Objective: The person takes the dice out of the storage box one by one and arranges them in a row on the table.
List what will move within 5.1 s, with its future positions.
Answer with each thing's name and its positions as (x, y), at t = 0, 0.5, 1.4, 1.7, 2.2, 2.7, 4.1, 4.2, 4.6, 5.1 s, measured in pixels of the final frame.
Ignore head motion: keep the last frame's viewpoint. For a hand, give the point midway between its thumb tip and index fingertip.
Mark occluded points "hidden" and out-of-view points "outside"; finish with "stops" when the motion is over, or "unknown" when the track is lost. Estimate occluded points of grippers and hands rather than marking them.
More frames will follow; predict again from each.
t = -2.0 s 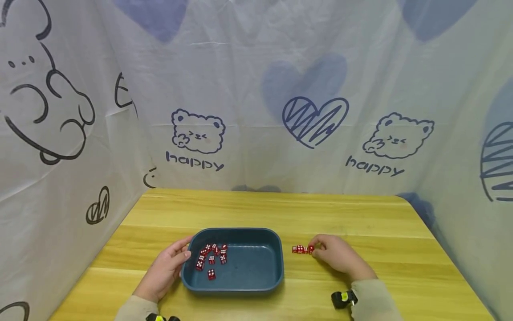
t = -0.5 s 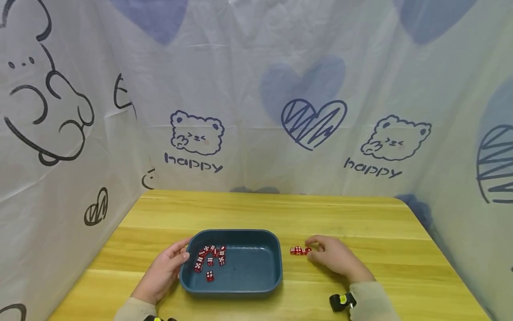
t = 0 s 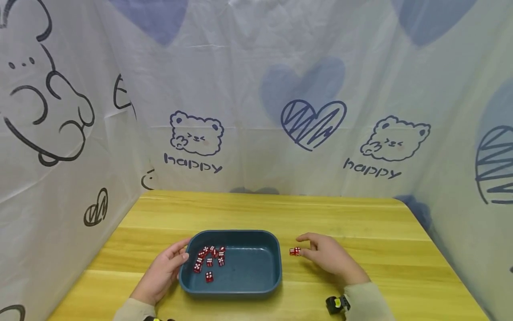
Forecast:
red die with white dots: (209, 276) (209, 276) (209, 276) (209, 276) (209, 276) (209, 276) (212, 277) (212, 275) (216, 261) (237, 247)
right hand: (293, 241) (283, 241) (248, 249) (233, 253) (215, 260) (211, 267) (213, 271) (212, 268) (215, 256) (236, 243)

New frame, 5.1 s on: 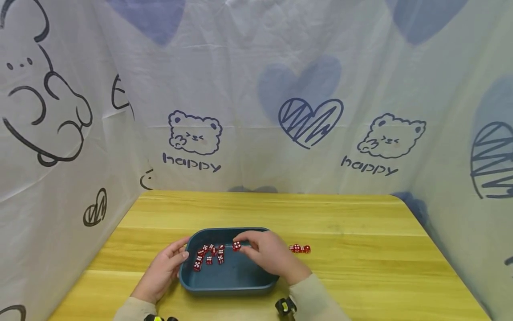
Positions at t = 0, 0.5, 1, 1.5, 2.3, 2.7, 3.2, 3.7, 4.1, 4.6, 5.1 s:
red die with white dots: (236, 245) (255, 239) (275, 237) (302, 235) (315, 245) stops
right hand: (235, 241) (254, 234) (273, 233) (298, 231) (310, 241) (309, 243) (307, 243) (306, 241) (296, 236) (279, 236) (255, 239)

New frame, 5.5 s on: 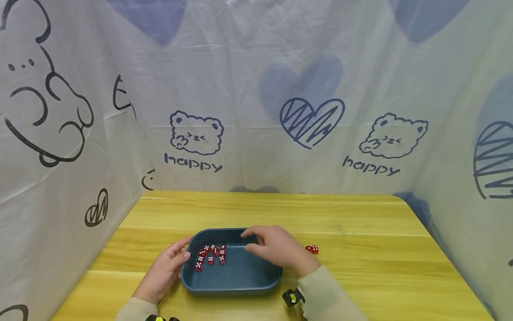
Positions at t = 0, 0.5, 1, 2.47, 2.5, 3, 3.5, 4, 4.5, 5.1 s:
red die with white dots: (224, 248) (224, 248) (224, 248) (229, 261) (228, 260) (227, 245) (238, 242) (256, 239) (283, 237) (309, 237)
right hand: (242, 239) (223, 241) (222, 246) (229, 257) (228, 256) (226, 241) (236, 238) (254, 234) (279, 233) (303, 233)

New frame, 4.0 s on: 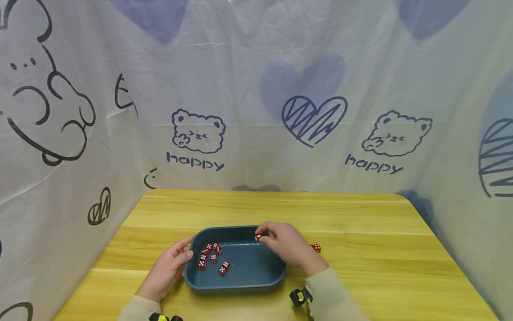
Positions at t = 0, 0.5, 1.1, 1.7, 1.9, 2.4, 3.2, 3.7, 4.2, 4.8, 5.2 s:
red die with white dots: (258, 237) (285, 236) (311, 235) (323, 244) (323, 244) (323, 247) stops
right hand: (256, 233) (281, 232) (305, 231) (317, 239) (317, 240) (316, 242) (316, 244) (314, 244) (312, 238) (293, 234) (275, 239)

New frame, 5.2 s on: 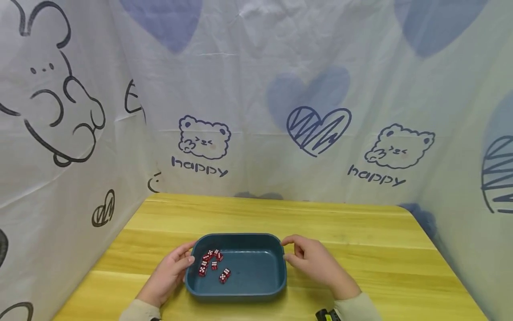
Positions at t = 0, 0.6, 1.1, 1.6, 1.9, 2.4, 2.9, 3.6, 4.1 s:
red die with white dots: (227, 273) (227, 273) (227, 273) (227, 273) (227, 273) (230, 277) (229, 276) (230, 260) (248, 253)
right hand: (278, 246) (248, 252) (232, 259) (224, 268) (225, 270) (229, 274) (230, 271) (229, 255) (246, 248)

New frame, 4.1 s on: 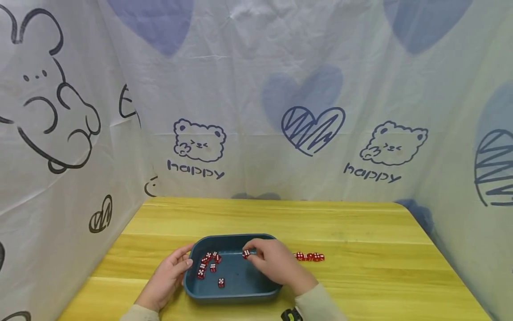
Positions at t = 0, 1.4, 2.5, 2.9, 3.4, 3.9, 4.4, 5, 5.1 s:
red die with white dots: (246, 254) (289, 242) (325, 248) (328, 255) (327, 256) (327, 257) (326, 256) hidden hidden
right hand: (244, 249) (285, 239) (319, 244) (321, 251) (320, 252) (319, 251) (317, 247) (294, 247) (290, 248)

